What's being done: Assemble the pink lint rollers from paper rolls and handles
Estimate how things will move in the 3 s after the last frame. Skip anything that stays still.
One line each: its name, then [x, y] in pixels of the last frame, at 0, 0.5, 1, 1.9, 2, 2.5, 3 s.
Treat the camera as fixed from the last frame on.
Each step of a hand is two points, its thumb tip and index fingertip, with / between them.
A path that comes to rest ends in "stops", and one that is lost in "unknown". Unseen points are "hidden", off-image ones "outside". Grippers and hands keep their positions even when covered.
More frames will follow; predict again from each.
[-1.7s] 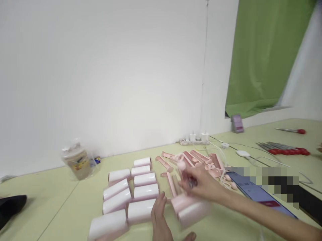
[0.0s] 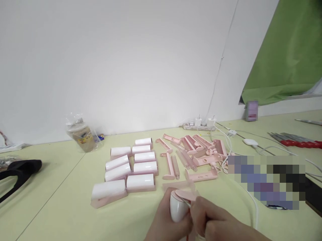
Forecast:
white paper roll: [179, 206] [183, 187] [177, 161] [184, 157] [183, 152] [193, 143] [182, 122]
pink roller frame: hidden [197, 189] [234, 209] stops
small clear-handled screwdriver: hidden hidden [211, 173] [203, 150] [204, 144] [213, 130] hidden
left hand: [198, 217]/[188, 200] [199, 189]/[183, 181] [178, 143]/[175, 149] [187, 163]/[183, 153] [188, 158]/[183, 149] [198, 146]/[194, 140] [192, 122]/[179, 115]

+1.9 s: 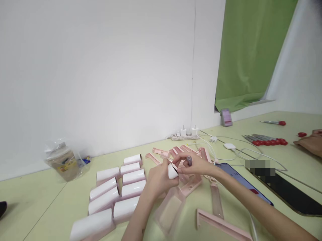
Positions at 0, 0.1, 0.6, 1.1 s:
white paper roll: [172, 171] [171, 166] [178, 156] [164, 137]
small clear-handled screwdriver: [187, 162] [188, 156] [192, 141] hidden
left hand: [175, 177]/[170, 168] [176, 172]/[170, 163] [183, 159]/[179, 152] [173, 137]/[161, 131]
right hand: [178, 170]/[174, 164] [179, 164]/[175, 159] [184, 137]/[184, 142] [178, 144]/[176, 145]

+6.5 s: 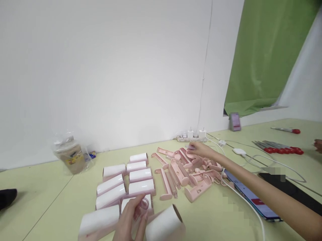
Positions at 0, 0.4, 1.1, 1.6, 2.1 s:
white paper roll: [164, 224] [164, 224] [169, 226] [182, 239] outside
translucent pink cover: [173, 235] [173, 235] [174, 239] outside outside
round pink end cap: hidden hidden [185, 240] [168, 221] hidden
small clear-handled screwdriver: [191, 148] [177, 153] [202, 230] [178, 217] [180, 218]
right hand: [187, 152]/[189, 151] [176, 155]/[177, 153] [186, 231]/[186, 222] [173, 220]/[171, 220] [174, 230]/[173, 224]

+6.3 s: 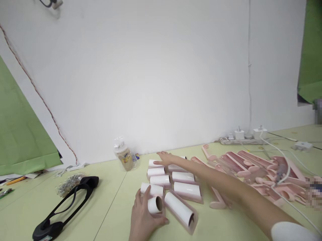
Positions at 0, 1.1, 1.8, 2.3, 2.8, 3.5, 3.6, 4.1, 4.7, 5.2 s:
white paper roll: [155, 205] [151, 205] [151, 205] [156, 199] [159, 182] stops
white paper roll: [179, 209] [179, 209] [179, 209] [177, 200] [174, 182] [189, 194] [207, 198] [255, 208] [261, 212] [261, 209]
white paper roll: [187, 190] [187, 190] [182, 187] [179, 185] [178, 172] [181, 172] stops
white paper roll: [183, 177] [183, 177] [180, 175] [178, 174] [176, 164] stops
white paper roll: [177, 168] [177, 168] [177, 167] [177, 166] [174, 158] stops
white paper roll: hidden [172, 160] [173, 160] [174, 159] [172, 152] stops
white paper roll: hidden [156, 162] [156, 162] [157, 161] [157, 154] stops
white paper roll: [156, 172] [156, 172] [156, 172] [157, 169] [157, 160] stops
white paper roll: [160, 180] [160, 180] [158, 180] [157, 177] [158, 165] stops
white paper roll: [152, 190] [152, 190] [157, 191] [157, 186] [159, 172] stops
translucent pink cover: [157, 216] [153, 214] [153, 214] [159, 209] [161, 188] stops
translucent pink cover: [181, 220] [181, 220] [181, 220] [178, 210] [175, 189] [184, 195] [201, 203] [227, 198] [205, 191] [219, 219]
left hand: [161, 220]/[147, 188] [124, 179]/[129, 173] [137, 169]/[144, 167] [161, 213]/[146, 183] [163, 190]/[148, 168] [184, 195]/[173, 181] [198, 199]/[192, 191] [224, 190]/[208, 180] [198, 192]/[188, 178] [221, 233]/[198, 203]

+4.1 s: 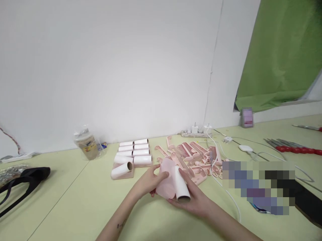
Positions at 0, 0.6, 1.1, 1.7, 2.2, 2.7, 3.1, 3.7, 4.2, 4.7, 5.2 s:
white paper roll: [181, 184] [181, 186] [185, 185] [181, 180] [157, 199] [167, 214] [156, 196] [161, 196] [162, 201] stops
translucent pink cover: [167, 179] [150, 175] [159, 195] [142, 195] stops
round pink end cap: hidden [171, 191] [175, 188] [172, 187] [180, 178] [165, 184] [149, 174] hidden hidden hidden hidden
round pink end cap: hidden hidden hidden hidden hidden hidden [175, 188] [161, 210] [158, 216] hidden hidden
left hand: [168, 172]/[161, 166] [147, 176]/[145, 165] [159, 204]/[149, 184] [151, 186]/[146, 172] [159, 179]/[163, 184] [166, 186]/[164, 180] [148, 175]/[159, 183] [152, 179]/[164, 188] [156, 181]/[168, 192] [155, 181]/[169, 193] [153, 180]/[168, 193]
right hand: [178, 169]/[167, 176] [177, 175]/[170, 175] [181, 171]/[175, 175] [181, 165]/[171, 171] [177, 174]/[175, 167] [172, 188]/[162, 183] [176, 186]/[173, 179] [173, 239]/[156, 230] [166, 234]/[153, 229] [169, 239]/[155, 238] [164, 233]/[155, 222]

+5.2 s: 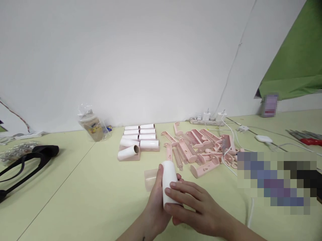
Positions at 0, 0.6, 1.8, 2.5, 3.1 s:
white paper roll: [171, 184] [172, 188] [166, 151] [169, 170] [185, 228]
pink roller frame: [169, 152] [169, 152] [175, 163] [179, 182] [196, 233]
round pink end cap: hidden [171, 212] [166, 166] hidden hidden
left hand: [161, 164]/[178, 178] [164, 166]/[181, 179] [161, 135]/[169, 143] [187, 176]/[174, 151] outside/[193, 210]
right hand: [174, 216]/[165, 206] [179, 211]/[167, 203] [178, 138]/[181, 137] [183, 155]/[177, 150] [212, 239]/[204, 235]

